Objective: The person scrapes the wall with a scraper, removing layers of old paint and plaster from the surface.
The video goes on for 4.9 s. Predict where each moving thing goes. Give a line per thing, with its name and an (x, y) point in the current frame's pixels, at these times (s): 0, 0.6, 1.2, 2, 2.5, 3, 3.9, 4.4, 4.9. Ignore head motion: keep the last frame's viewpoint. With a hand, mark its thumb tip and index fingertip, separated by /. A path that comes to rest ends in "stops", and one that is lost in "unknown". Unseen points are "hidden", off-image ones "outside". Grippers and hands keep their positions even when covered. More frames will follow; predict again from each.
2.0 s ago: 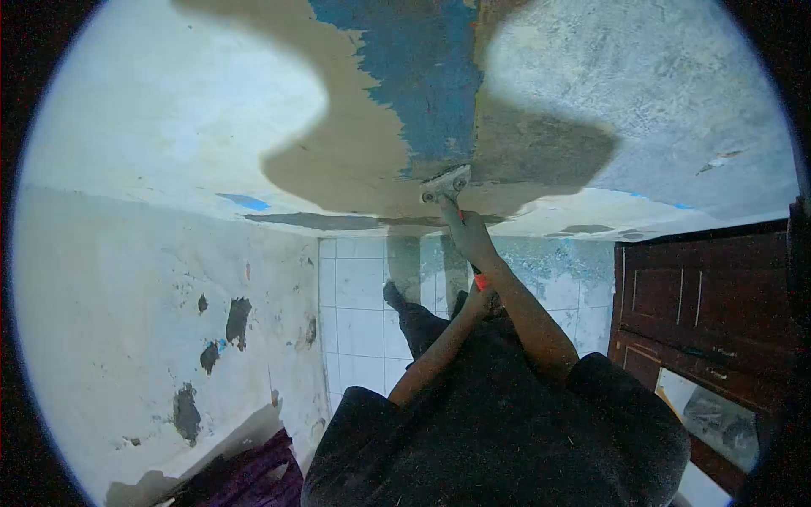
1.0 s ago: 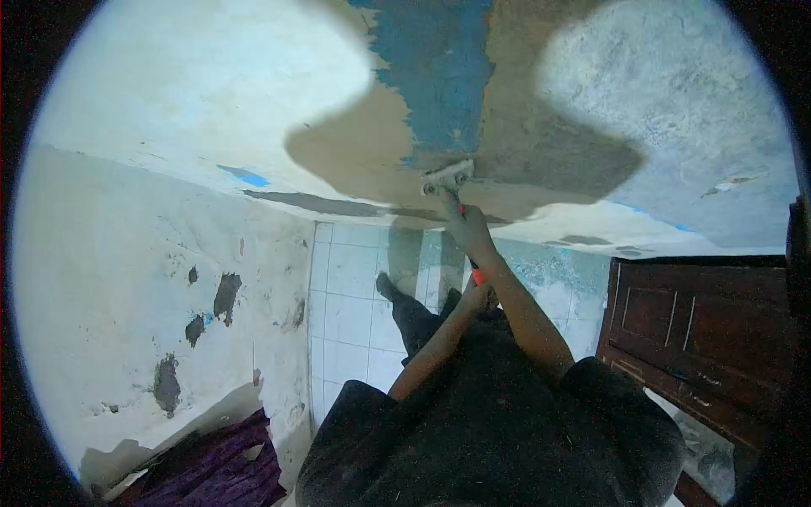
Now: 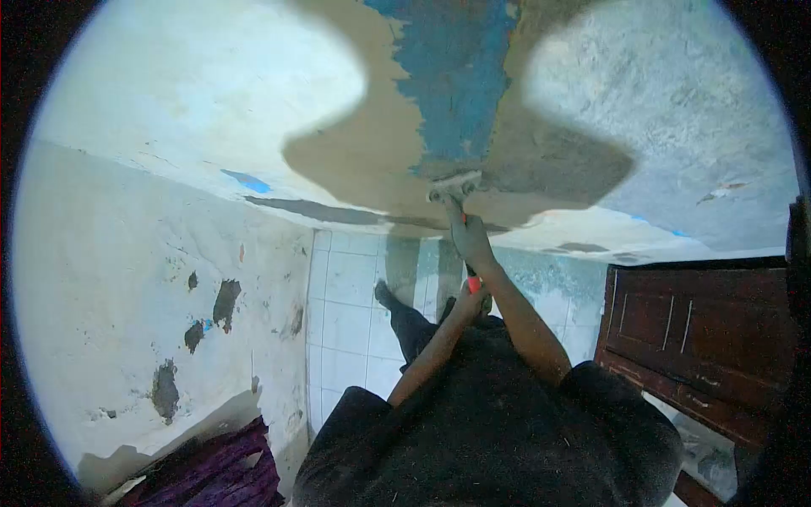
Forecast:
wall scraper with red and black handle: (456, 194) (452, 191) (455, 197) (461, 188) (456, 187) (448, 187) (448, 187) (455, 177) (444, 193)
left hand: (489, 279)/(485, 277) (480, 278)/(476, 281) (469, 282)/(463, 285) (456, 280)/(449, 284) (451, 279)/(444, 288) (433, 288)/(426, 296) (436, 280)/(428, 290) (441, 276)/(432, 286) (439, 287)/(431, 295)
right hand: (444, 197)/(457, 230) (442, 199)/(449, 232) (447, 204)/(450, 235) (453, 192)/(445, 224) (452, 188)/(437, 218) (444, 191)/(432, 223) (446, 189)/(432, 222) (449, 182)/(439, 214) (435, 198)/(431, 227)

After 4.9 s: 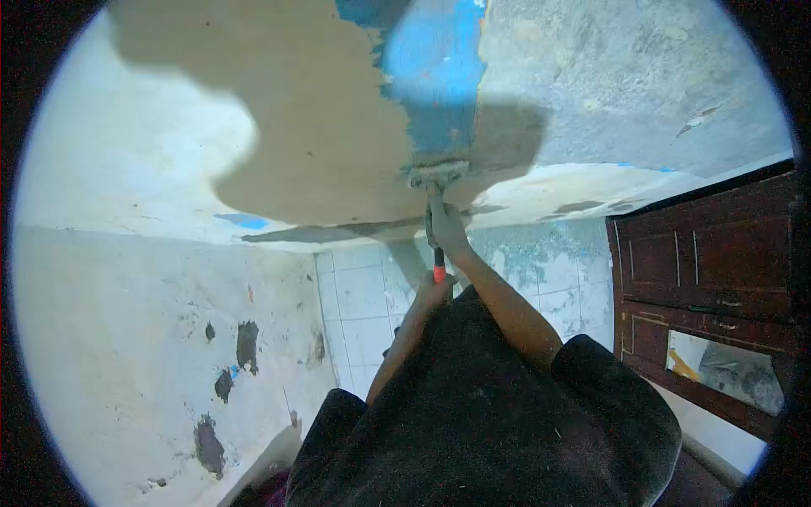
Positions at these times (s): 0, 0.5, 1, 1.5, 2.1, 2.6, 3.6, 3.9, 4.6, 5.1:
wall scraper with red and black handle: (437, 185) (416, 185) (421, 169) (420, 184) (422, 181) (420, 180) (409, 169) (415, 178) (411, 182) (411, 183)
left hand: (453, 277)/(448, 287) (435, 277)/(433, 284) (436, 266)/(432, 274) (438, 275)/(433, 280) (438, 278)/(435, 286) (437, 273)/(433, 282) (436, 256)/(433, 263) (434, 269)/(433, 272) stops
right hand: (431, 192)/(434, 220) (408, 192)/(412, 225) (417, 175)/(416, 208) (418, 182)/(414, 218) (424, 184)/(418, 221) (425, 182)/(417, 220) (405, 171)/(406, 206) (408, 183)/(409, 215) stops

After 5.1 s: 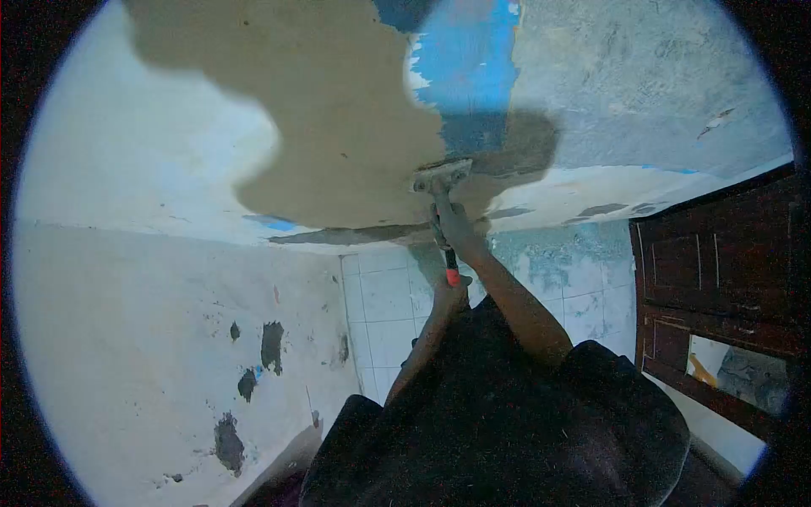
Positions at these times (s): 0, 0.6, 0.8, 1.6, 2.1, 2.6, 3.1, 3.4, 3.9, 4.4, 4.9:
wall scraper with red and black handle: (442, 185) (436, 182) (432, 187) (429, 175) (435, 189) (455, 179) (454, 179) (453, 181) (451, 148) (458, 159) (468, 185)
left hand: (467, 274)/(461, 279) (461, 274)/(457, 279) (463, 273)/(460, 277) (461, 272)/(455, 279) (459, 276)/(456, 278) (465, 279)/(460, 286) (458, 274)/(454, 284) (462, 279)/(458, 286) (460, 253)/(452, 259) (467, 253)/(458, 257) (476, 277)/(474, 288)
right hand: (436, 186)/(438, 219) (426, 183)/(433, 218) (424, 189)/(426, 217) (422, 184)/(431, 220) (423, 188)/(431, 218) (445, 183)/(447, 219) (443, 180)/(441, 215) (440, 184)/(442, 218) (437, 152)/(436, 190) (445, 160)/(442, 193) (466, 195)/(456, 208)

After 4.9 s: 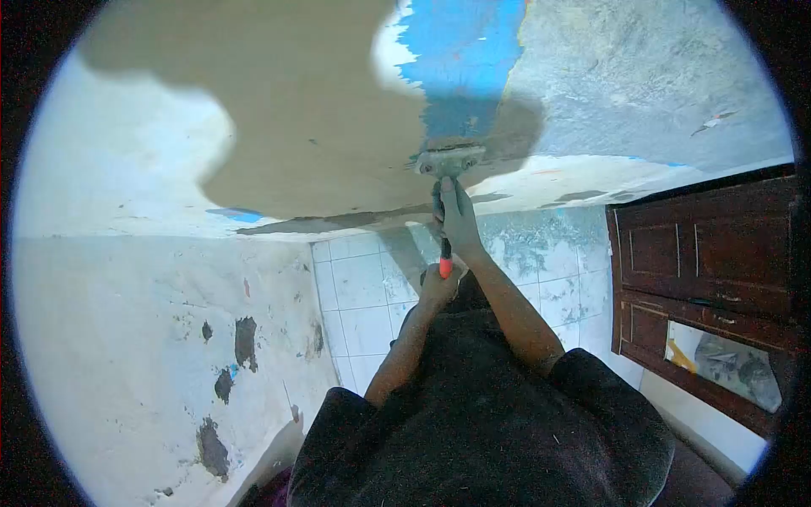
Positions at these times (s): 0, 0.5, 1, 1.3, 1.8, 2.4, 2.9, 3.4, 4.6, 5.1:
wall scraper with red and black handle: (449, 171) (426, 174) (425, 173) (421, 172) (419, 173) (424, 170) (429, 169) (423, 175) (442, 158) (426, 170)
left hand: (455, 267)/(454, 278) (425, 267)/(434, 283) (414, 260)/(417, 277) (402, 254)/(405, 270) (401, 251)/(404, 268) (404, 250)/(408, 265) (407, 248)/(406, 262) (407, 249)/(407, 260) (415, 241)/(415, 251) (412, 248)/(417, 266)
right hand: (448, 183)/(436, 196) (432, 181)/(419, 201) (435, 175)/(419, 200) (431, 175)/(409, 196) (431, 175)/(407, 195) (436, 172)/(412, 195) (442, 173)/(417, 193) (431, 176)/(412, 195) (458, 158)/(430, 181) (439, 171)/(420, 197)

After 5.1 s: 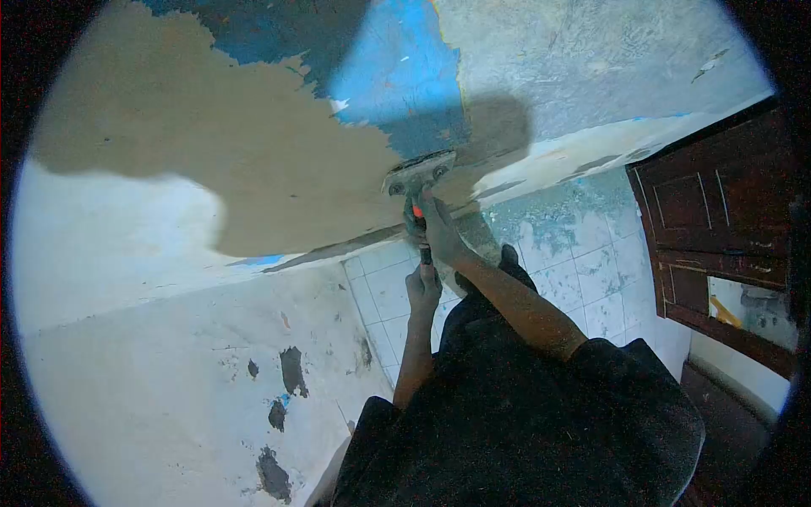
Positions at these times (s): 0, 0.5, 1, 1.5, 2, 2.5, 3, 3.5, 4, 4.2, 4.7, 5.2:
wall scraper with red and black handle: (418, 186) (423, 181) (434, 163) (415, 184) (419, 184) (418, 185) (423, 183) (439, 171) (443, 179) (444, 183) (452, 171) (459, 176)
left hand: (425, 265)/(434, 279) (431, 264)/(436, 273) (426, 262)/(432, 272) (423, 272)/(433, 288) (425, 271)/(434, 288) (423, 275)/(430, 291) (434, 269)/(444, 286) (451, 252)/(461, 264) (457, 265)/(464, 273) (463, 264)/(472, 274) (467, 254)/(487, 264) (475, 266)/(492, 279)
right hand: (426, 190)/(414, 219) (428, 186)/(416, 216) (444, 167)/(421, 204) (421, 189)/(411, 220) (430, 183)/(413, 214) (425, 190)/(413, 225) (434, 183)/(426, 219) (445, 169)/(430, 203) (450, 178)/(445, 212) (450, 179)/(447, 214) (452, 177)/(454, 206) (457, 180)/(461, 211)

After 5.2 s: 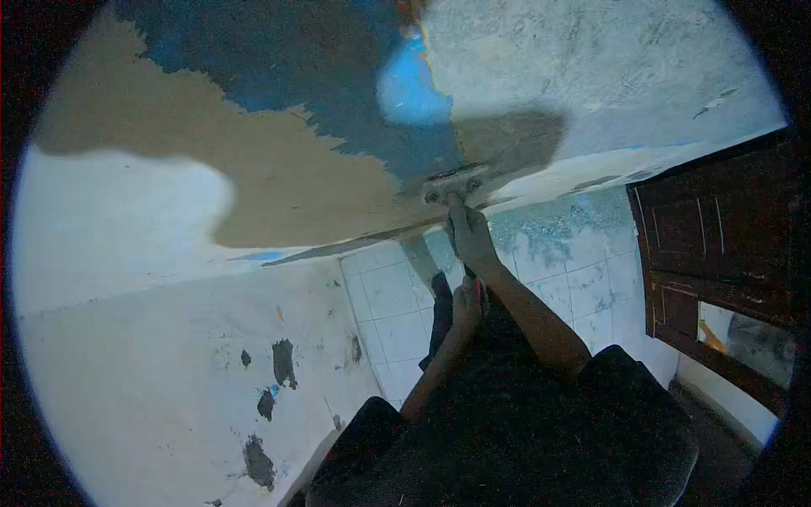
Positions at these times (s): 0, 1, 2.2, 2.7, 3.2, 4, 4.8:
wall scraper with red and black handle: (456, 194) (468, 191) (479, 187) (478, 186) (479, 180) (469, 173) (473, 183)
left hand: (465, 279)/(480, 292) (476, 284)/(477, 288) (483, 276)/(492, 287) (486, 280)/(490, 279) (480, 271)/(496, 284) (494, 274)/(491, 273) (488, 275)/(500, 289)
right hand: (453, 200)/(454, 229) (462, 198)/(459, 226) (472, 196)/(476, 225) (475, 193)/(472, 214) (471, 190)/(459, 198) (463, 192)/(453, 198) (468, 199)/(458, 209)

